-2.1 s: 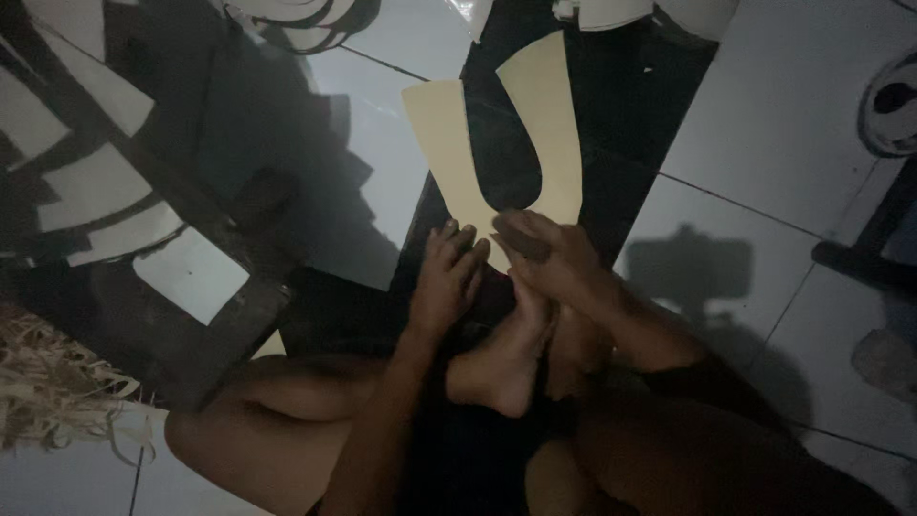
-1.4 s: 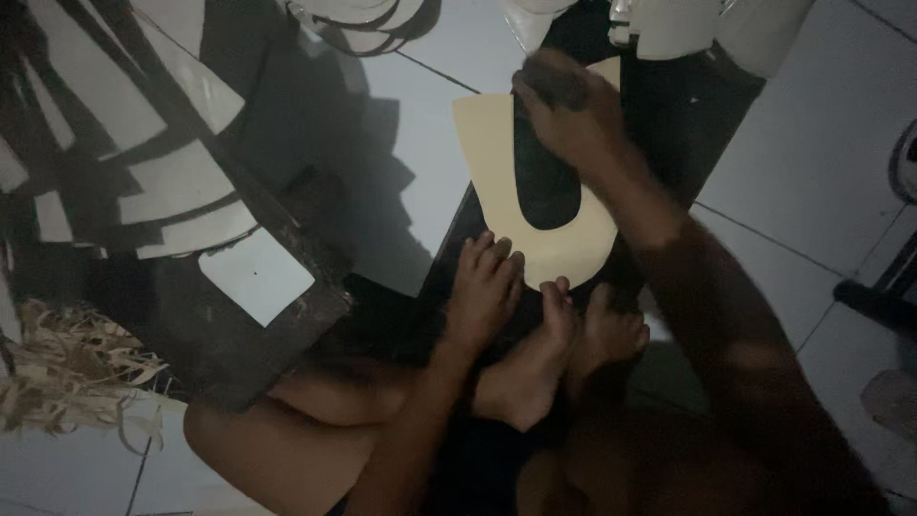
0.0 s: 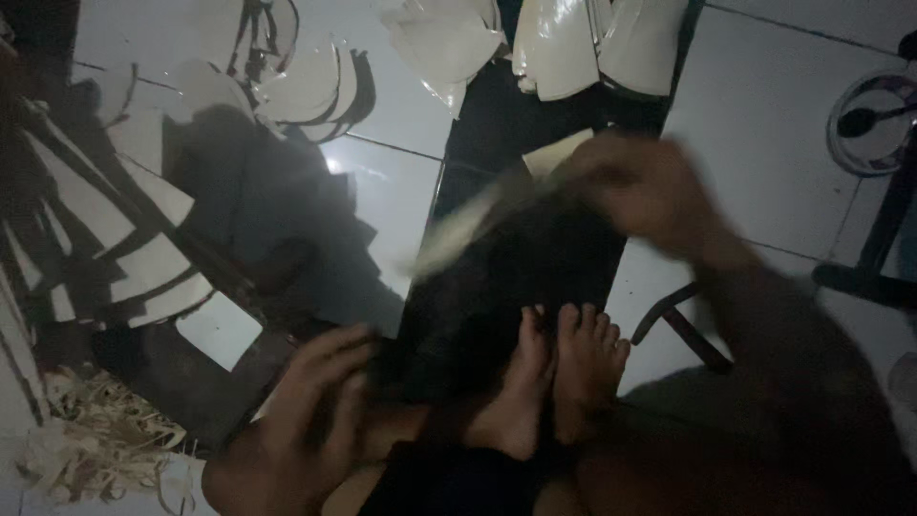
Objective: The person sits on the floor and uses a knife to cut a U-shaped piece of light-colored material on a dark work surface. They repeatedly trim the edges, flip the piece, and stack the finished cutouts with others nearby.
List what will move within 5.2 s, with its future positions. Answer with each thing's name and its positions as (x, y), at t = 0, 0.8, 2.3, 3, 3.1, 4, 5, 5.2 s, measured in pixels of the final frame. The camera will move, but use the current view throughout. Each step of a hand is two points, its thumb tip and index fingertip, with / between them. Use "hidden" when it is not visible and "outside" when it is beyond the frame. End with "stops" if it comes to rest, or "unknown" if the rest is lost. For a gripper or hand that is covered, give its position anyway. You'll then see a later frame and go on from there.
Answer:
cream U-shaped shoe upper piece: (509, 193) (584, 37) (559, 57) stops
cream U-shaped shoe upper piece with tan tip: hidden hidden outside (274, 156) (413, 160) (418, 152) (420, 204) (418, 207)
left hand: (366, 373)/(369, 344) (505, 397)/(512, 376) (95, 312)/(79, 307) (322, 312)/(308, 286) (454, 293)/(453, 261) (436, 258)/(449, 224) (486, 252)/(493, 230) (522, 241)/(524, 217)
right hand: (569, 192)/(561, 181) (638, 16)/outside (580, 233)/(577, 218) (552, 252)/(546, 234) (540, 282)/(529, 237) (498, 260)/(499, 230) (554, 220)/(545, 207) (554, 220)/(544, 207)

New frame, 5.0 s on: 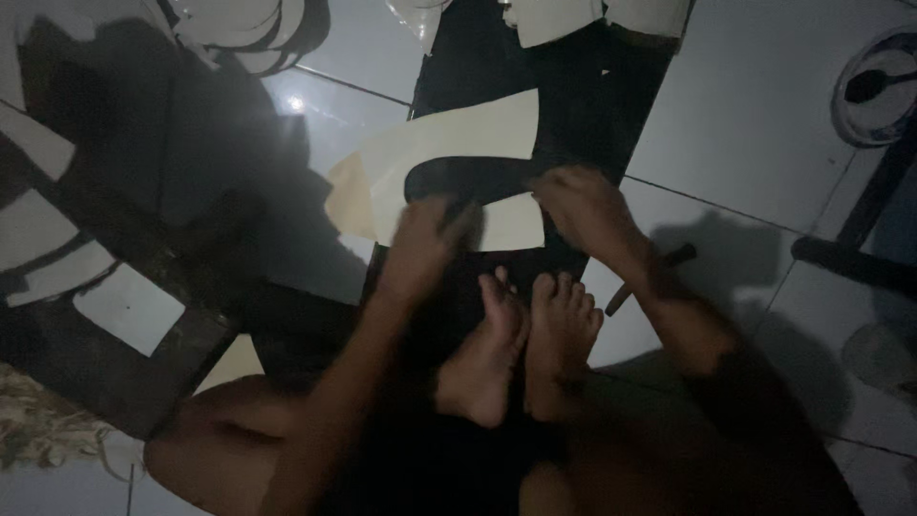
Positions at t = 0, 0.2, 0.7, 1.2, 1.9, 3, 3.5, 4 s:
cream U-shaped shoe upper piece with tan tip: (394, 172) (392, 174) (389, 176) (390, 175) (410, 179) (414, 182) stops
small dark hammer-like hand tool: (642, 277) (642, 277) (642, 277) (642, 277) (646, 243) (589, 185) (578, 195) (577, 193)
left hand: (466, 231)/(474, 207) (506, 221)/(509, 194) (506, 221)/(512, 203) (504, 219)/(514, 205) (528, 199)/(539, 180) (520, 205)/(529, 189) (524, 203)/(527, 191) (513, 209)/(513, 200)
right hand: (541, 200)/(532, 184) (541, 199)/(531, 185) (544, 198)/(531, 194) (573, 209)/(548, 195) (623, 259)/(631, 249) (578, 200)/(572, 176) (560, 206)/(550, 174) (554, 204)/(545, 175)

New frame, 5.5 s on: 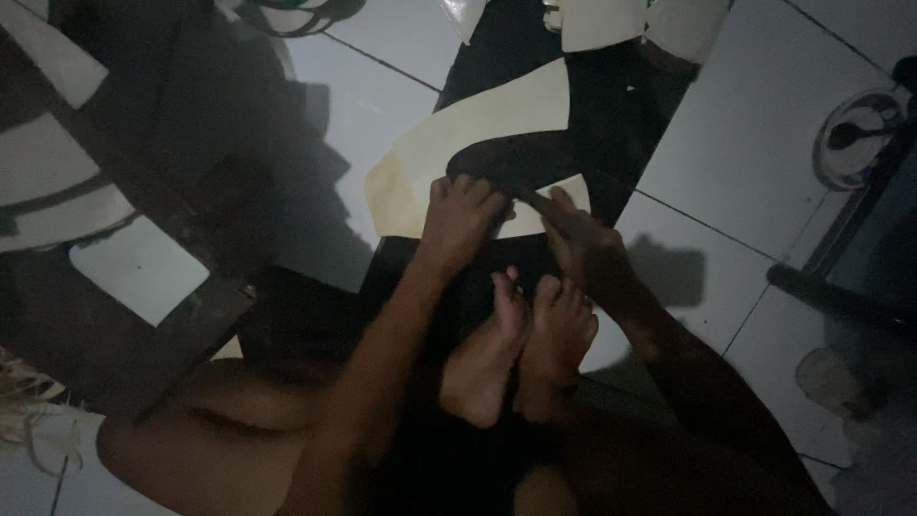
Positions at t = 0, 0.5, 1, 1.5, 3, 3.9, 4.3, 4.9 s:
cream U-shaped shoe upper piece with tan tip: (430, 169) (444, 173) (454, 184) (453, 185) (444, 169) (448, 161) (452, 153) (456, 156)
small dark hammer-like hand tool: (552, 214) (591, 208) (593, 198) (609, 177) (560, 210) (549, 223) (544, 224) (544, 234)
left hand: (507, 217)/(501, 206) (535, 207)/(523, 204) (528, 213)/(536, 197) (524, 213)/(536, 199) (508, 218)/(508, 209) (499, 224)/(506, 216) (496, 222)/(498, 210) (494, 225)/(493, 212)
right hand: (547, 222)/(539, 192) (573, 219)/(566, 189) (585, 212)/(587, 183) (594, 200)/(601, 186) (552, 226)/(543, 192) (545, 236)/(540, 204) (537, 245)/(535, 204) (532, 245)/(526, 211)

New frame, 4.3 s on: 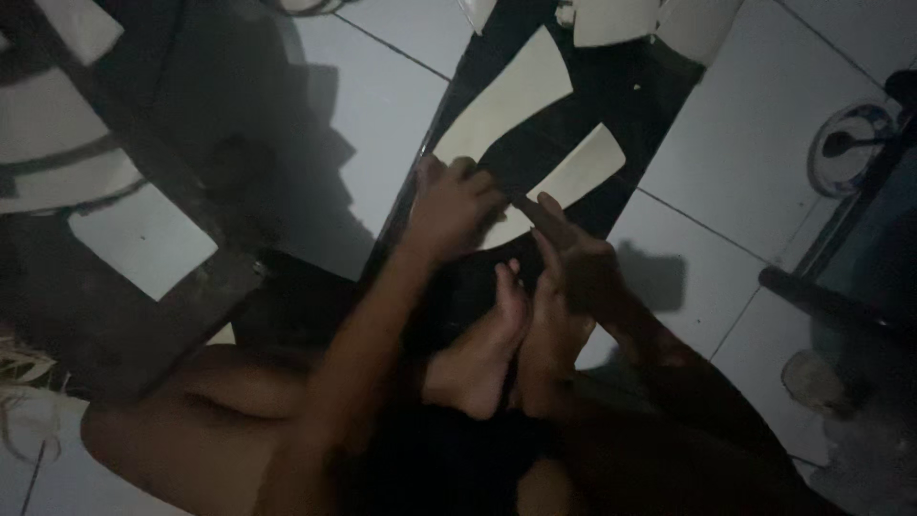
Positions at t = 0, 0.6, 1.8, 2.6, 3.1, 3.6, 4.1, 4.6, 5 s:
cream U-shaped shoe upper piece with tan tip: (461, 149) (464, 152) (528, 217) (532, 222) (529, 223) (502, 215) (561, 230) (527, 214) (535, 202)
small dark hammer-like hand tool: (549, 224) (548, 233) (579, 222) (576, 224) (577, 228) (611, 237) (627, 216) (593, 210) (590, 202)
left hand: (501, 219)/(503, 208) (498, 223)/(498, 209) (535, 211)/(537, 204) (526, 215)/(524, 206) (519, 218)/(518, 209) (483, 215)/(473, 205) (546, 230)/(535, 222) (527, 255)/(515, 249) (518, 222)/(514, 205)
right hand: (540, 244)/(541, 203) (536, 244)/(532, 210) (567, 230)/(572, 201) (562, 240)/(565, 210) (557, 233)/(554, 203) (594, 239)/(596, 229) (599, 224)/(603, 212) (565, 211)/(565, 186) (573, 213)/(573, 190)

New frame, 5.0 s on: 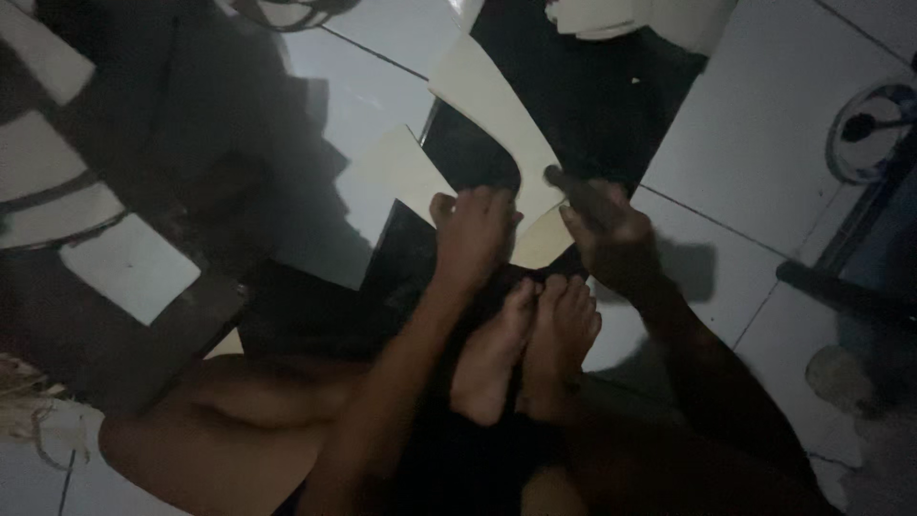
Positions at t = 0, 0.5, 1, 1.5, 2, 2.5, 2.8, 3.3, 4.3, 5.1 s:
cream U-shaped shoe upper piece with tan tip: (530, 198) (526, 198) (524, 206) (521, 210) (518, 212) (557, 192) (567, 170) (565, 170) (559, 174) (557, 168)
small dark hammer-like hand tool: (585, 198) (555, 201) (553, 209) (548, 221) (540, 222) (582, 208) (578, 211) (579, 213) (565, 225) (555, 221)
left hand: (513, 219)/(508, 202) (504, 220)/(509, 206) (497, 225)/(502, 215) (494, 228)/(496, 206) (485, 235)/(493, 216) (528, 218)/(525, 206) (534, 214)/(531, 201) (530, 217)/(531, 210) (511, 218)/(515, 207) (496, 223)/(503, 211)
right hand: (567, 210)/(566, 187) (550, 224)/(542, 204) (544, 230)/(536, 204) (538, 240)/(529, 206) (533, 244)/(524, 219) (558, 224)/(558, 191) (562, 219)/(550, 186) (557, 227)/(556, 203) (549, 237)/(545, 207) (547, 248)/(537, 211)

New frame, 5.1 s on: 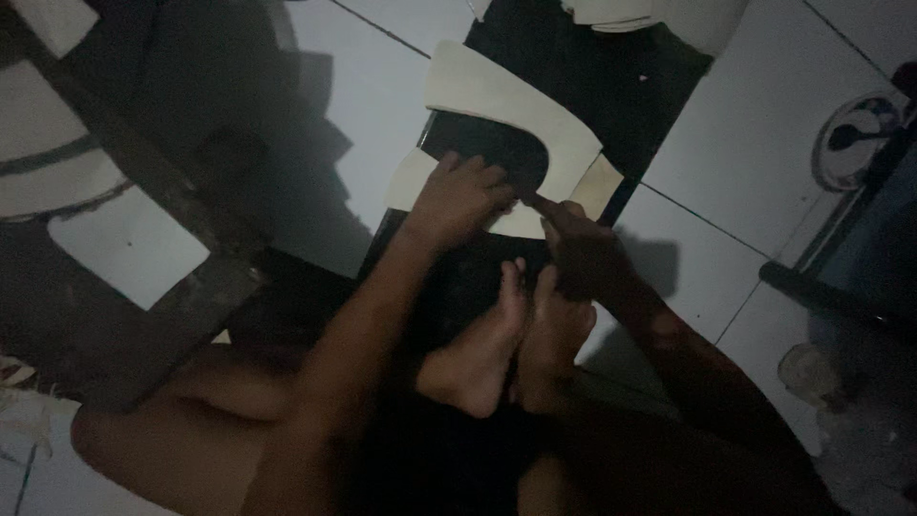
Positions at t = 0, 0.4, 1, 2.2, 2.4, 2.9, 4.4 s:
cream U-shaped shoe upper piece with tan tip: (565, 163) (566, 167) (566, 172) (604, 153) (601, 155) (597, 154) (589, 150)
small dark hammer-like hand tool: (559, 216) (561, 220) (546, 225) (588, 215) (582, 215) (575, 215) (540, 218)
left hand: (500, 216)/(508, 204) (498, 213)/(504, 205) (488, 211)/(496, 207) (525, 208)/(534, 202) (524, 209)/(530, 203) (507, 214)/(510, 204) (462, 220)/(467, 214)
right hand: (550, 243)/(541, 206) (546, 234)/(536, 204) (542, 235)/(534, 208) (572, 221)/(563, 192) (572, 221)/(563, 188) (562, 225)/(558, 201) (532, 237)/(521, 207)

